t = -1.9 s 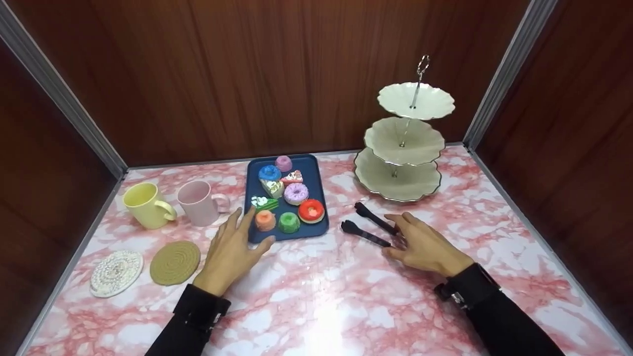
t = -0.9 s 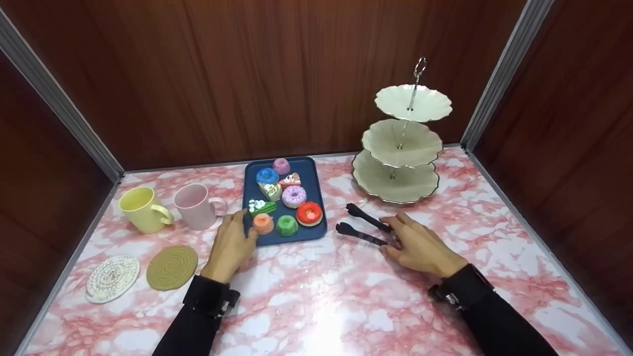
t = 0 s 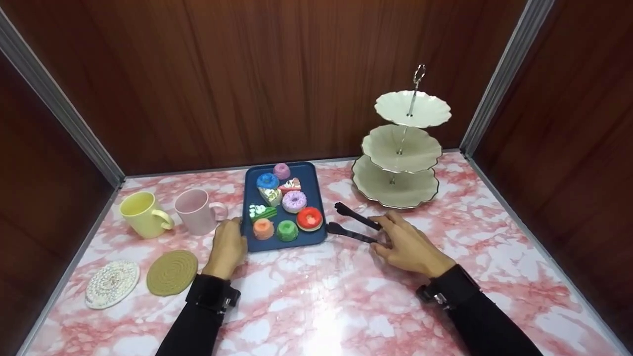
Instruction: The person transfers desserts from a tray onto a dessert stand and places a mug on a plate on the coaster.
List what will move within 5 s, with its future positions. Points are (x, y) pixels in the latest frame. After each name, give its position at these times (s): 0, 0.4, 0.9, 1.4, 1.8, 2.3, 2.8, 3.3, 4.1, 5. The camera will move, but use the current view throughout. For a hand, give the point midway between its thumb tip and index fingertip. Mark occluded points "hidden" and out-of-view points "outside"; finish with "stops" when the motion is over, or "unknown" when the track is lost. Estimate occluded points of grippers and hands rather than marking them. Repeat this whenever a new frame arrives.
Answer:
black tongs: (358, 226) (353, 224) (347, 225) (344, 223) (339, 224) (338, 223) (336, 224) (337, 223) (339, 221) (347, 211)
red donut: (310, 219) (310, 219) (310, 219) (310, 219) (310, 219) (310, 219) (310, 219) (308, 218) (310, 216) (317, 204)
right hand: (376, 229) (371, 227) (366, 226) (360, 223) (356, 222) (356, 224) (356, 225) (359, 229) (362, 223) (370, 216)

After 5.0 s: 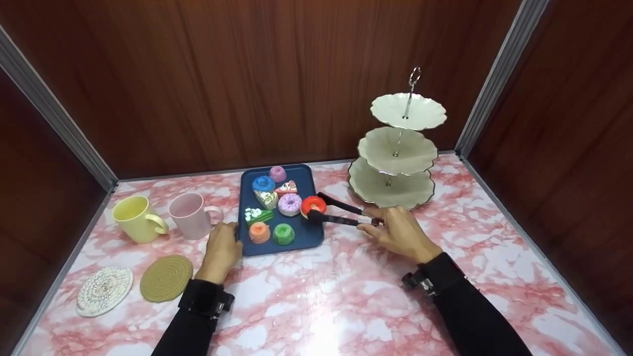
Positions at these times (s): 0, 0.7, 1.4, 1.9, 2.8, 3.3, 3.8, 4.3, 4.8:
black tongs: (343, 214) (353, 204) (364, 195) (373, 192) (384, 190) stops
red donut: (314, 207) (323, 196) (339, 183) (347, 180) (365, 176) (369, 177) stops
right hand: (366, 218) (376, 217) (384, 205) (392, 199) (403, 201) stops

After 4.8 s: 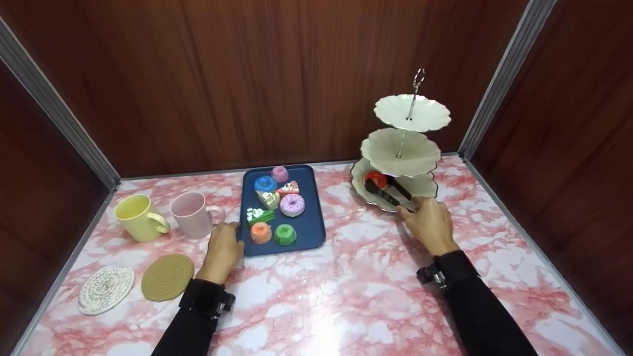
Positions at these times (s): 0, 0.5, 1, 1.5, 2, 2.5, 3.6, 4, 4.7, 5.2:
black tongs: (391, 193) (391, 193) (392, 192) (391, 191) (388, 190) (383, 190) (370, 192) (366, 194) (355, 201) (344, 206)
right hand: (408, 203) (409, 201) (410, 198) (409, 196) (406, 196) (402, 196) (387, 203) (383, 204) (373, 209) (364, 213)

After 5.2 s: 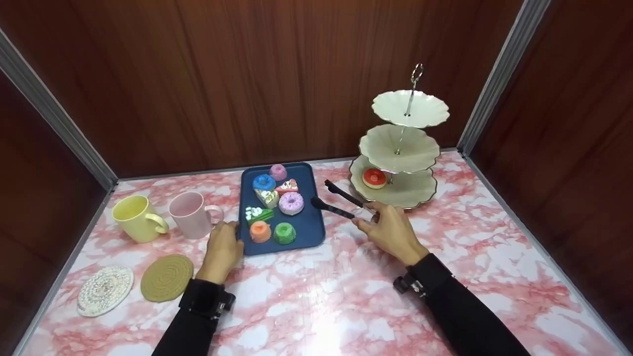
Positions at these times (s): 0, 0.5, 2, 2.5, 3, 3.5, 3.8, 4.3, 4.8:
black tongs: (343, 204) (340, 205) (317, 212) (316, 211) (317, 211) (319, 211) (321, 211) (329, 209) (343, 205)
purple sprinkled donut: (291, 203) (291, 203) (291, 203) (290, 203) (290, 204) (291, 202) (293, 202) (301, 199) (314, 195)
right hand: (364, 210) (360, 210) (338, 218) (337, 219) (337, 220) (339, 220) (342, 220) (350, 218) (364, 218)

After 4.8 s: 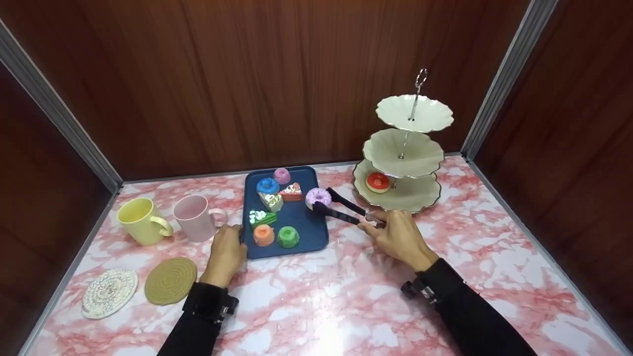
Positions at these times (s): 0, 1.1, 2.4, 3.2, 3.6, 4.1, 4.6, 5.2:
black tongs: (346, 210) (372, 206) (403, 205) (418, 204) (425, 202) (430, 202) (431, 200) (434, 198)
purple sprinkled donut: (318, 199) (345, 192) (375, 189) (390, 187) (396, 187) (405, 187) (406, 185) (412, 183)
right hand: (368, 223) (395, 223) (422, 216) (438, 213) (443, 214) (448, 214) (449, 211) (452, 210)

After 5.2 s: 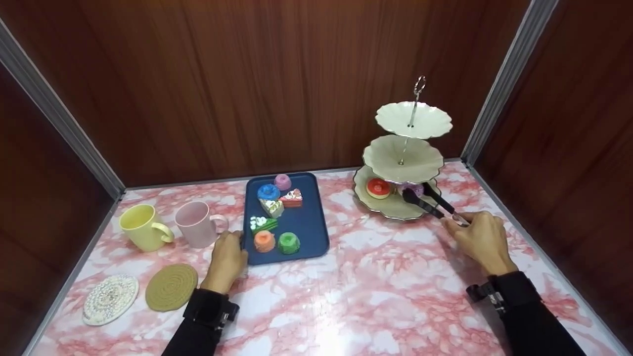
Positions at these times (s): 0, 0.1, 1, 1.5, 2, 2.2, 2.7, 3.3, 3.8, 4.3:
black tongs: (434, 204) (434, 203) (428, 199) (429, 200) (431, 201) (431, 201) (428, 201) (424, 202) (417, 202) (407, 205)
right hand: (452, 216) (452, 213) (446, 206) (448, 208) (450, 209) (450, 209) (446, 210) (442, 212) (435, 214) (428, 217)

